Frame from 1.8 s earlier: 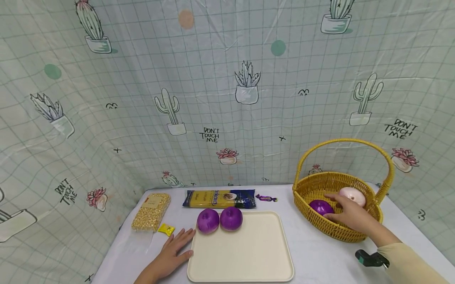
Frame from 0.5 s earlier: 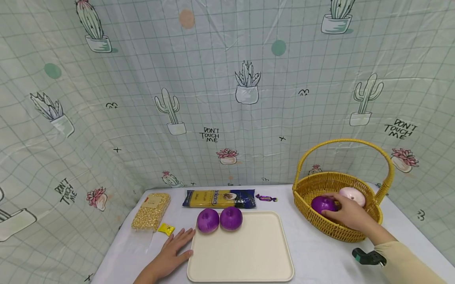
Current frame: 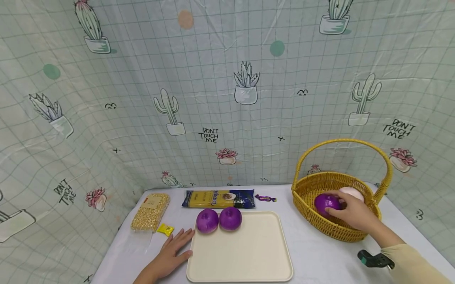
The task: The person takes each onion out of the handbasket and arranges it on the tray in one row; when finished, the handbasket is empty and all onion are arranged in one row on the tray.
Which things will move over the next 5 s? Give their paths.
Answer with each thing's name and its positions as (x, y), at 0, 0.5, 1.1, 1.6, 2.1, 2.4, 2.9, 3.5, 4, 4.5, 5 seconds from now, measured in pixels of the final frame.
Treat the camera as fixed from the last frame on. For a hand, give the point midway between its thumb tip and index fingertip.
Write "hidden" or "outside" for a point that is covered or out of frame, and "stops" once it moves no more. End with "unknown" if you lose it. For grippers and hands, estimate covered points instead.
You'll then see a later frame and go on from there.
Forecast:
dark purple onion: (327, 204) (325, 204) (313, 206) (299, 213) (284, 221) (275, 222) (262, 220) (253, 220) stops
right hand: (324, 200) (323, 199) (310, 203) (297, 210) (282, 217) (274, 218) (262, 217) (254, 216) (254, 214) (255, 214) (258, 215)

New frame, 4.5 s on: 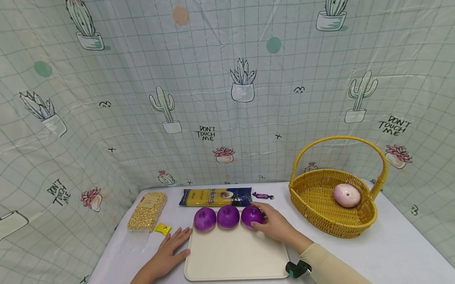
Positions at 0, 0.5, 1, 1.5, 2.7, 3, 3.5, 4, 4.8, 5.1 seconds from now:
pale pinkish-purple onion: (347, 196) (347, 196) (347, 196) (347, 196) (347, 196) (347, 196) (347, 196) (345, 194) (339, 194) (337, 198)
right hand: (252, 212) (256, 213) (263, 213) (276, 212) (309, 200) (315, 197) (328, 194) (337, 189) stops

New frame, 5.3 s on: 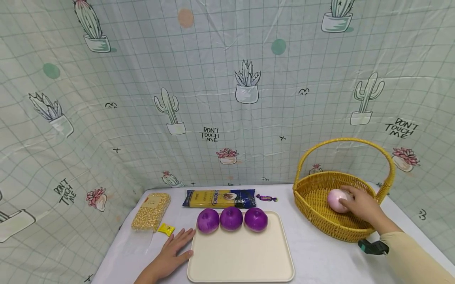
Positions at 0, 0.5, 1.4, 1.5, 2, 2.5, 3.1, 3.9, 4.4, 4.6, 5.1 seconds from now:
pale pinkish-purple onion: (340, 200) (338, 200) (335, 200) (334, 201) (333, 204) (325, 210) (325, 210) (324, 209) (324, 209) stops
right hand: (340, 192) (339, 192) (331, 193) (331, 194) (327, 198) (325, 199) (325, 202) (322, 208) (323, 207) (323, 207) (326, 204)

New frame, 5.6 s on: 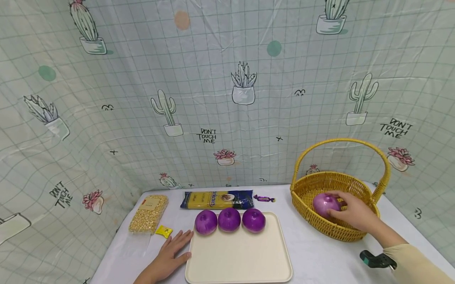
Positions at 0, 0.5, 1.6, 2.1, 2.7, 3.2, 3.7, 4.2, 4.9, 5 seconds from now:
pale pinkish-purple onion: (326, 205) (325, 203) (298, 219) (289, 226) (279, 223) (275, 222) (273, 220) stops
right hand: (325, 202) (324, 200) (298, 217) (288, 224) (279, 220) (275, 218) (273, 217) (271, 216) stops

